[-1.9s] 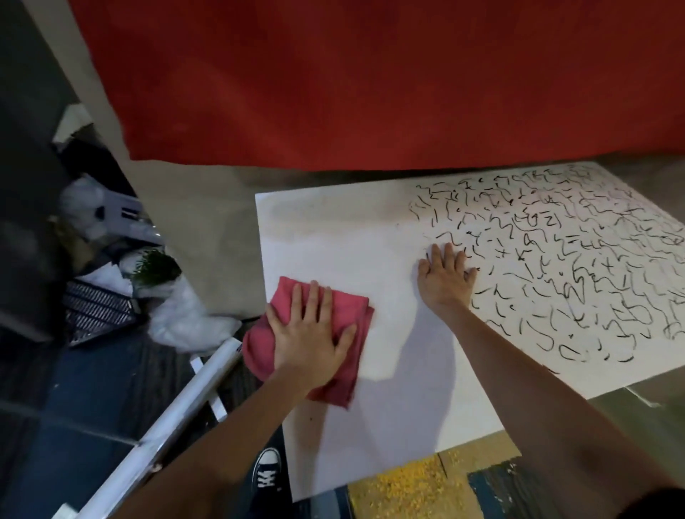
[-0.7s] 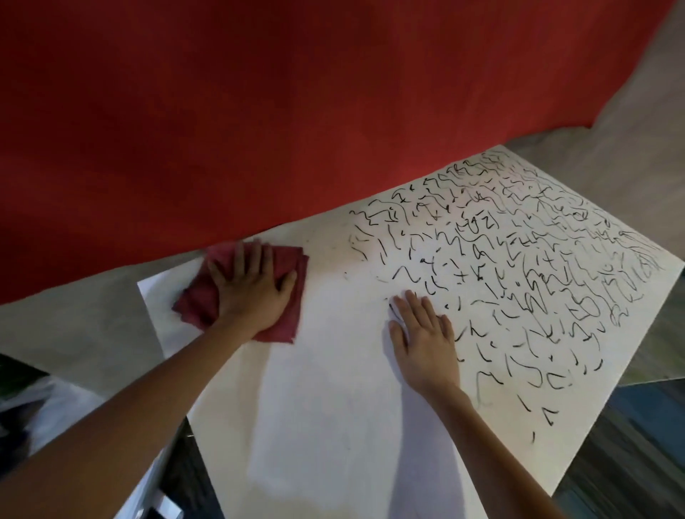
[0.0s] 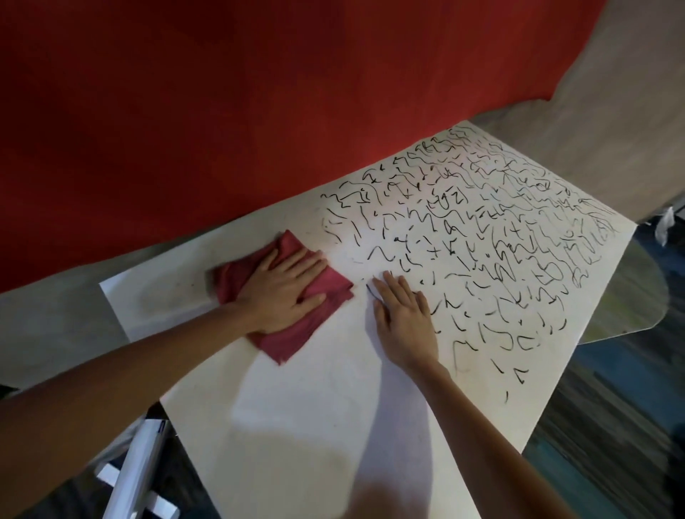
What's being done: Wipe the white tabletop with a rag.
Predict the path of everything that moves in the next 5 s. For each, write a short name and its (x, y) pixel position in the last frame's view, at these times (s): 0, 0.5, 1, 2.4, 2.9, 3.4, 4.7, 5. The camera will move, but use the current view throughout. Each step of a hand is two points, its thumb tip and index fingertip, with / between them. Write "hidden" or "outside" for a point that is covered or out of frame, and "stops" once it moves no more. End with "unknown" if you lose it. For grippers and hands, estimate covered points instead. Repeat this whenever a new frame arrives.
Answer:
folded pinkish-red rag: (281, 295) (294, 305) (283, 324) (193, 331) (215, 336) (250, 308) (255, 434) (230, 370)
left hand: (330, 294)/(325, 252) (337, 306)/(338, 261) (334, 318)/(323, 286) (248, 326)/(246, 273) (268, 335)/(268, 280) (301, 301)/(289, 262) (320, 414)/(295, 352) (285, 343)/(256, 304)
right hand: (380, 302)/(373, 273) (381, 301)/(374, 275) (384, 300)/(375, 277) (381, 301)/(380, 275) (378, 303)/(381, 274) (378, 304)/(381, 276) (421, 380)/(405, 344) (419, 365)/(404, 339)

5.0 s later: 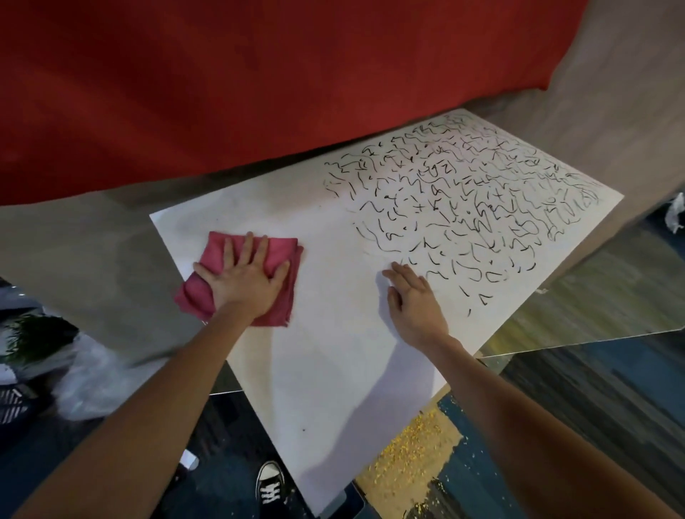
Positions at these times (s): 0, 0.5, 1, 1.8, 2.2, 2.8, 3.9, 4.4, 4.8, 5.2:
folded pinkish-red rag: (242, 279) (305, 419) (310, 312) (327, 190) (286, 229) (198, 238) (206, 242) (289, 224) (331, 183) (310, 218)
left hand: (285, 259)/(264, 233) (361, 404)/(331, 342) (355, 290)/(330, 259) (359, 179)/(344, 160) (322, 220)/(317, 199) (236, 229)/(238, 203) (247, 224)/(233, 200) (328, 213)/(316, 189) (361, 174)/(350, 155) (347, 213)/(342, 191)
right hand: (394, 286)/(385, 269) (396, 292)/(387, 273) (420, 288)/(410, 269) (377, 224)/(384, 216) (376, 225)/(384, 214) (378, 233)/(384, 218) (374, 234)/(383, 218) (370, 228)/(382, 221) (372, 226)/(383, 217) (374, 225)/(385, 213)

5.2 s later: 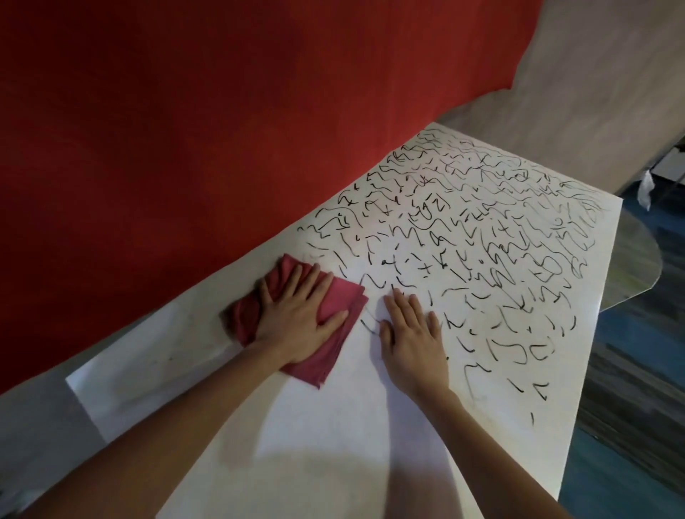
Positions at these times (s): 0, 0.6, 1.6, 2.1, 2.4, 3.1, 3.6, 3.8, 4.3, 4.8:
folded pinkish-red rag: (298, 320) (261, 353) (214, 345) (197, 350) (278, 284) (210, 344) (179, 409) (241, 402) (323, 363) (337, 246)
left hand: (347, 310)/(329, 269) (309, 347)/(300, 294) (257, 323)/(231, 286) (244, 321)/(215, 287) (319, 266)/(294, 237) (255, 323)/(232, 286) (230, 369)/(190, 338) (291, 363)/(256, 328) (283, 290)/(273, 262) (238, 292)/(231, 300)
right hand: (387, 325)/(388, 289) (382, 321)/(387, 290) (384, 322)/(388, 293) (382, 322)/(387, 293) (380, 320)/(386, 291) (383, 320)/(388, 290) (381, 322)/(386, 292) (379, 321)/(385, 291) (314, 344)/(309, 321) (290, 244)/(312, 217)

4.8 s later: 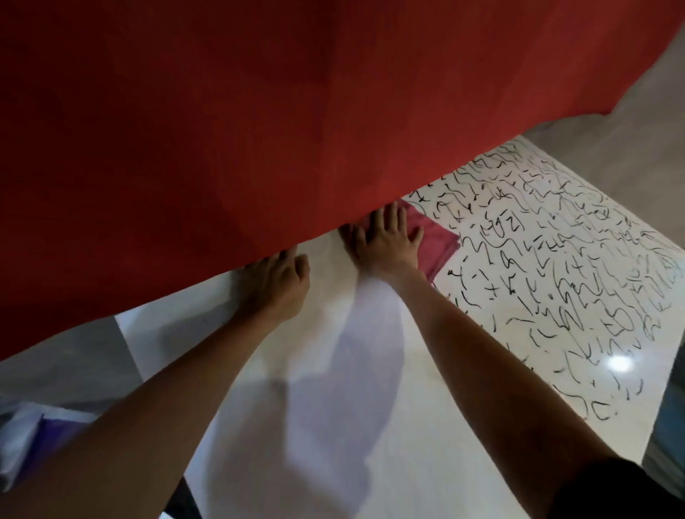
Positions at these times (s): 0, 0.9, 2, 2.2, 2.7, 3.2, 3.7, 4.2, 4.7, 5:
folded pinkish-red rag: (404, 241) (387, 271) (410, 229) (373, 281) (404, 281) (417, 285) (475, 486) (463, 413) (464, 432) (594, 479)
left hand: (298, 265)/(285, 271) (306, 261)/(291, 253) (306, 292)/(292, 274) (304, 306)/(293, 287) (305, 307)/(292, 287) (313, 294)/(306, 257) (310, 306)/(303, 271) (333, 298)/(304, 261) (336, 311)/(301, 267) (347, 322)/(331, 289)
right hand: (357, 227)/(383, 204) (344, 266)/(351, 235) (376, 214)/(379, 197) (330, 282)/(327, 253) (367, 267)/(374, 239) (381, 265)/(394, 238) (418, 462)/(427, 410) (409, 409)/(419, 346) (406, 427)/(437, 361) (553, 445)/(584, 417)

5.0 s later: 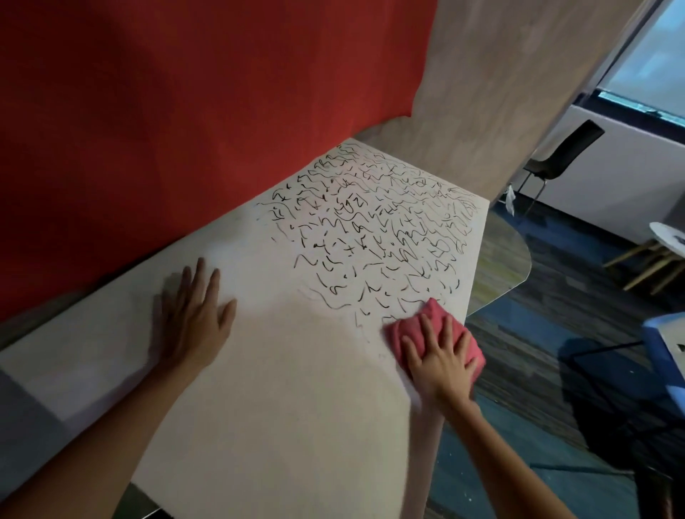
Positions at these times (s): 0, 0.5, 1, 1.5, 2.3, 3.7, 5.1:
folded pinkish-red rag: (435, 346) (392, 386) (410, 374) (456, 314) (441, 365) (366, 355) (325, 362)
left hand: (234, 301)/(216, 283) (271, 292)/(254, 270) (277, 295)/(252, 268) (277, 294)/(252, 268) (277, 295)/(253, 269) (267, 298)/(253, 287) (301, 304)/(289, 278)
right hand: (404, 334)/(423, 312) (358, 389)/(366, 353) (380, 353)/(402, 326) (452, 304)/(467, 306) (428, 346)/(467, 341) (331, 374)/(333, 340) (330, 319)/(303, 303)

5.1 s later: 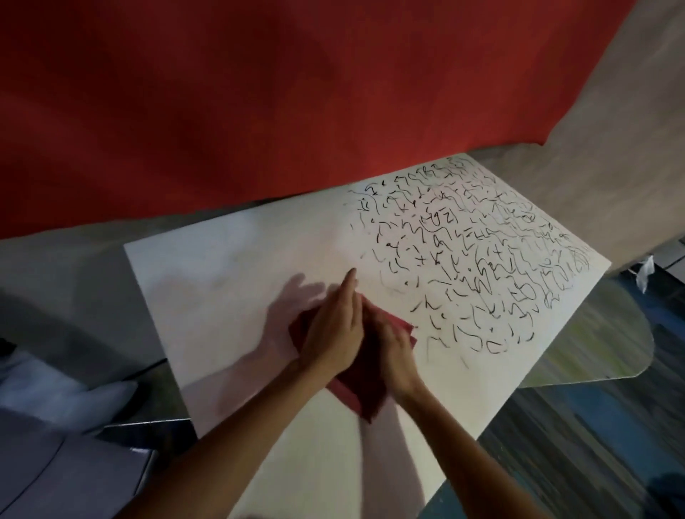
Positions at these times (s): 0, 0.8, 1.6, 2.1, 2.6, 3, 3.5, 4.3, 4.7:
folded pinkish-red rag: (354, 353) (272, 343) (276, 357) (302, 308) (387, 363) (317, 469) (446, 390) (402, 310) (387, 229)
left hand: (352, 291)/(350, 264) (310, 337)/(293, 315) (314, 359)/(299, 333) (343, 305)/(318, 283) (284, 315)/(293, 290) (289, 327)/(292, 299) (309, 353)/(296, 320) (318, 260)/(306, 231) (322, 261)/(304, 236)
right hand: (373, 315)/(354, 291) (390, 320)/(403, 300) (391, 324)/(402, 301) (390, 322)/(396, 305) (363, 380)/(365, 329) (270, 497)/(288, 428) (405, 379)/(421, 348) (380, 294)/(380, 265) (369, 215)/(380, 200)

